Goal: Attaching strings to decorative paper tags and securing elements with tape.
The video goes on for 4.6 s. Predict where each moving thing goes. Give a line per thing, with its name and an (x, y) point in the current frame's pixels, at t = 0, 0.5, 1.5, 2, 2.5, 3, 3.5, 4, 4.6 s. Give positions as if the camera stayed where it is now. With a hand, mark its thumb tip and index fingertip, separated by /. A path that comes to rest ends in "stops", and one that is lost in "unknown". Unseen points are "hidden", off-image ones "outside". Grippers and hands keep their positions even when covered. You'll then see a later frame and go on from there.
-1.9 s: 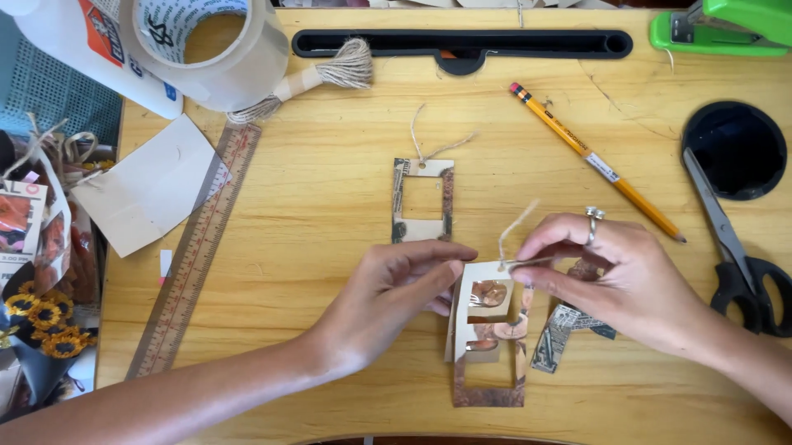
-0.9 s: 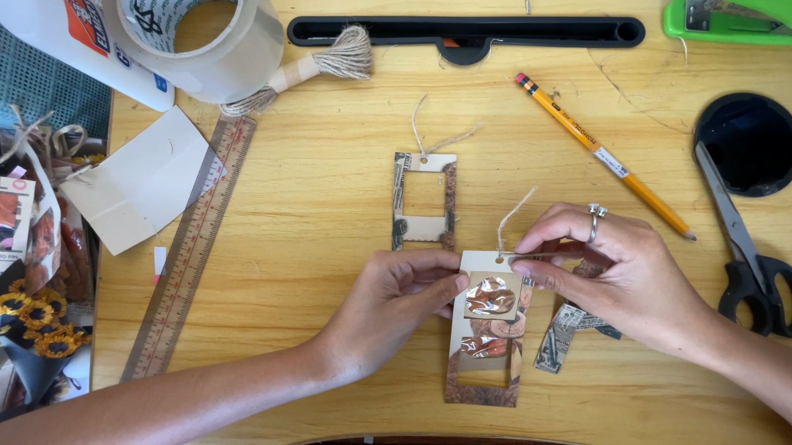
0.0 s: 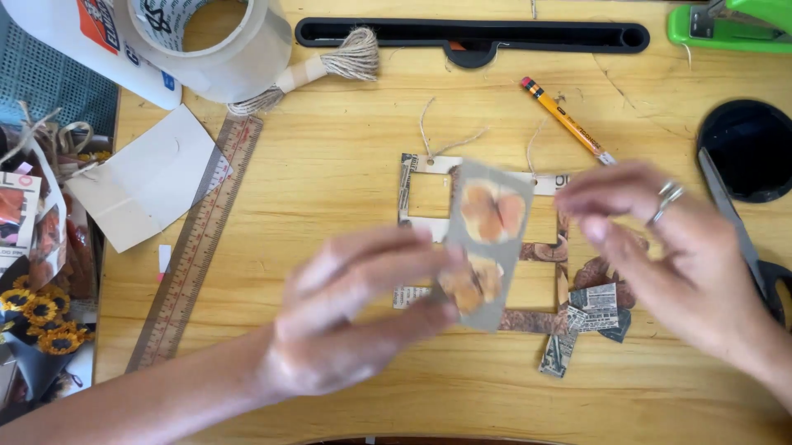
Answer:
black-handled scissors: (749, 257) (749, 257) (749, 257) (694, 309) (650, 350) (614, 384) (609, 371) (597, 374) (598, 355)
orange flower sticker: (471, 279) (514, 284) (449, 262) (417, 236) (473, 249) (528, 286) (537, 302) (526, 301) (492, 296)
left hand: (447, 299)/(440, 299) (444, 290)/(466, 275) (434, 272)/(453, 251) (413, 243)/(417, 233) (484, 255)/(482, 247) (528, 295)/(513, 258) (540, 315)/(521, 287) (535, 314)/(519, 292) (495, 293)/(488, 279)
right hand: (586, 226)/(565, 208) (561, 292)/(559, 286) (655, 249)/(632, 201) unknown

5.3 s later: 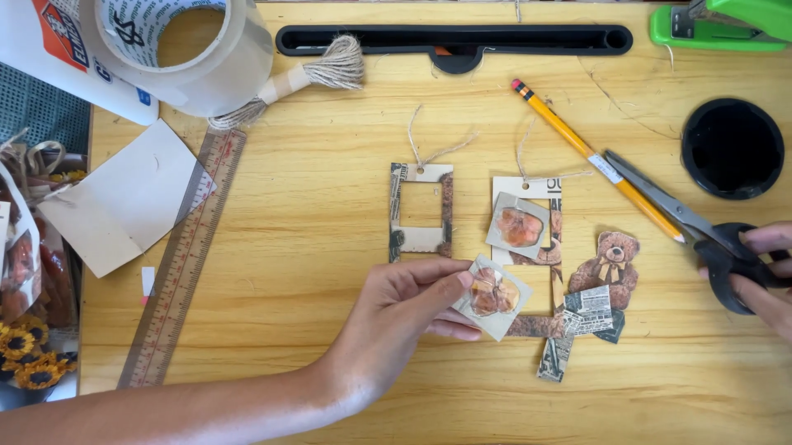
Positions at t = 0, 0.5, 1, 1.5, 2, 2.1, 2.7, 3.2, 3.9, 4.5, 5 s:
orange flower sticker: (491, 297) (527, 339) (524, 338) (521, 343) (523, 352) (523, 354) (526, 370) (532, 379) (528, 358) (534, 361) (548, 328)
left hand: (468, 279)/(491, 277) (499, 351)/(520, 370) (475, 327)/(501, 295) (508, 326)/(512, 324) (511, 326)/(518, 340) (510, 327)/(519, 338) (534, 337)/(544, 357) (542, 338)/(546, 360) (532, 336)/(537, 362) (542, 339)/(541, 359) (563, 352)/(543, 326)
right hand: (707, 277)/(740, 240) (703, 307)/(683, 278) (566, 352)/(557, 326) (584, 348)/(565, 332) (578, 338)/(565, 336) (577, 338)/(565, 336) (560, 367)/(552, 358) (556, 378)/(562, 376) (562, 366)/(547, 358) (558, 366)/(558, 359) (562, 353)/(567, 351)

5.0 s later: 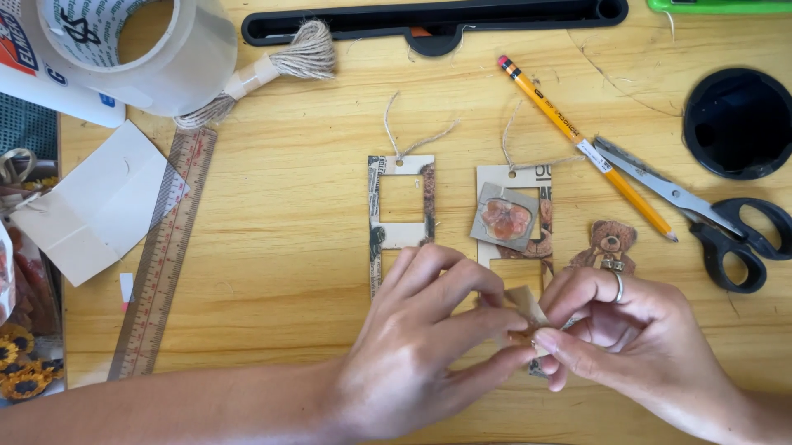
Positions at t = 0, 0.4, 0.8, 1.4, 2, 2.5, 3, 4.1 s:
orange flower sticker: (528, 321) (526, 302) (530, 296) (540, 313) (533, 310) (526, 306) (530, 317) (533, 303)
left hand: (541, 348)/(520, 321) (536, 336)/(525, 316) (530, 320)/(523, 320) (532, 321)/(521, 328) (520, 313)/(513, 320) (512, 313)/(503, 316) (522, 333)/(506, 317) (529, 351)/(518, 316)
right hand: (545, 347)/(552, 344) (546, 359)/(544, 324) (539, 359)/(539, 318) (554, 336)/(575, 338) (560, 331)/(585, 328) (554, 333)/(558, 321) (560, 336)/(560, 309) (564, 338)/(562, 317)

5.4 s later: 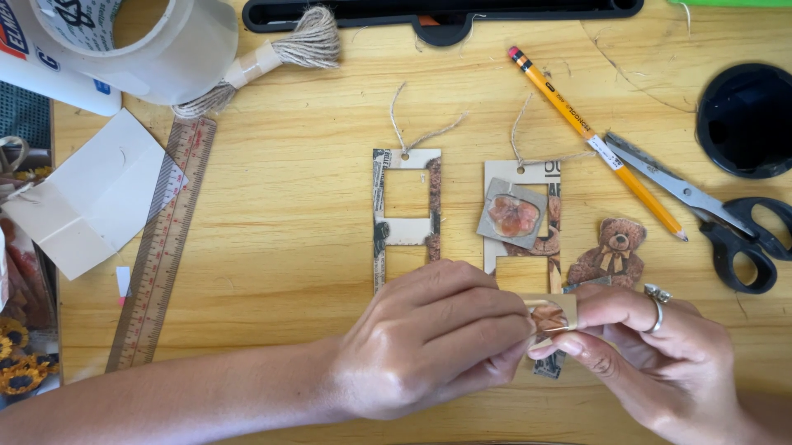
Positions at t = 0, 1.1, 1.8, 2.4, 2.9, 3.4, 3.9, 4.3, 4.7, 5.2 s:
orange flower sticker: (548, 318) (539, 321) (535, 307) (510, 318) (513, 321) (530, 314) (524, 318) (550, 318) (563, 322) (544, 324)
left hand: (527, 344)/(525, 332) (536, 352)/(482, 351) (527, 327)/(521, 334) (532, 322)/(527, 338) (540, 316)/(517, 343) (545, 322)/(546, 315) (546, 320)/(550, 328) (591, 323)/(578, 322) (577, 318)/(586, 308) (547, 326)/(577, 315)
right hand: (567, 352)/(565, 334) (576, 346)/(575, 330) (574, 348)/(569, 314) (559, 347)/(539, 326) (557, 345)/(539, 338) (550, 323)/(571, 291) (543, 316)/(557, 294) (572, 326)/(599, 307) (591, 343)/(637, 368) (576, 333)/(576, 310)

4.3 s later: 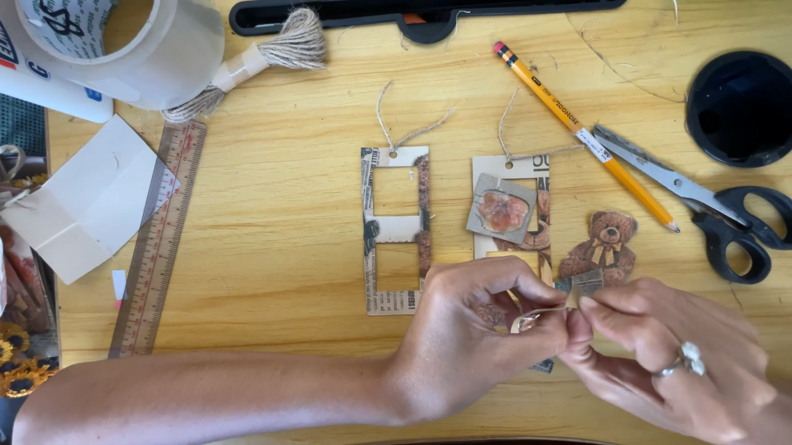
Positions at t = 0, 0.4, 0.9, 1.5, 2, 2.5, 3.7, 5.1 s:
orange flower sticker: (542, 315) (556, 318) (535, 321) (533, 333) (519, 291) (541, 322) (555, 300) (634, 182)
square sticker border with flower-shaped hole: hidden hidden hidden hidden hidden hidden (487, 327) (318, 230)
left hand: (582, 319)/(568, 318) (568, 314)/(577, 304) (538, 323)/(566, 311) (515, 318)/(550, 292) (511, 292)/(532, 252) (531, 314)/(540, 277) (455, 313)/(446, 334) (487, 194)/(475, 217)
right hand: (567, 322)/(591, 303) (586, 339)/(632, 364) (569, 329)/(567, 306) (546, 355)/(550, 349) (604, 329)/(600, 297) (554, 320)/(553, 302) (614, 297)/(596, 286) (684, 210)/(667, 189)

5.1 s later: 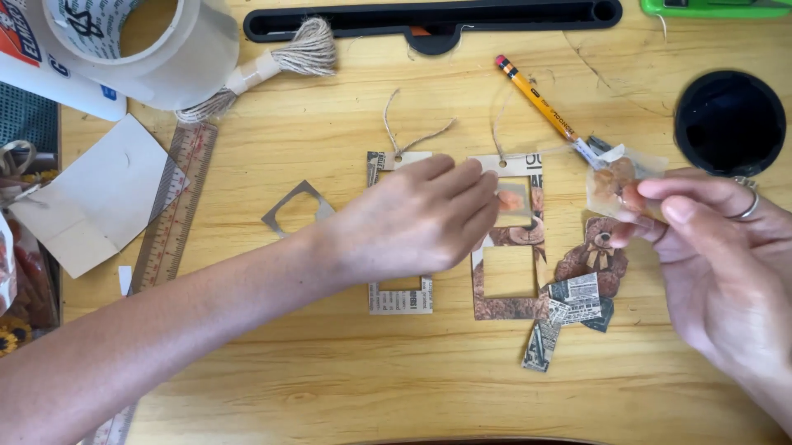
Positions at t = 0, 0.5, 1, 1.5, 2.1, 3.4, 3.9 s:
orange flower sticker: (621, 183) (601, 207) (549, 273) (494, 314) (473, 352) hidden hidden
pink-orange flower sticker on square backing: (509, 203) (288, 270) stops
left hand: (484, 192)/(472, 214) (276, 202)/(258, 195) (540, 318)/(559, 300) (478, 312)/(485, 321) (454, 344)/(466, 303) outside/(461, 442) (480, 440)/(468, 428)
right hand: (668, 210)/(652, 190) (613, 236)/(626, 177) (560, 312)/(579, 308) (525, 319)/(508, 281) (519, 324)/(511, 324) (474, 424)/(488, 441) (478, 437)/(498, 438)

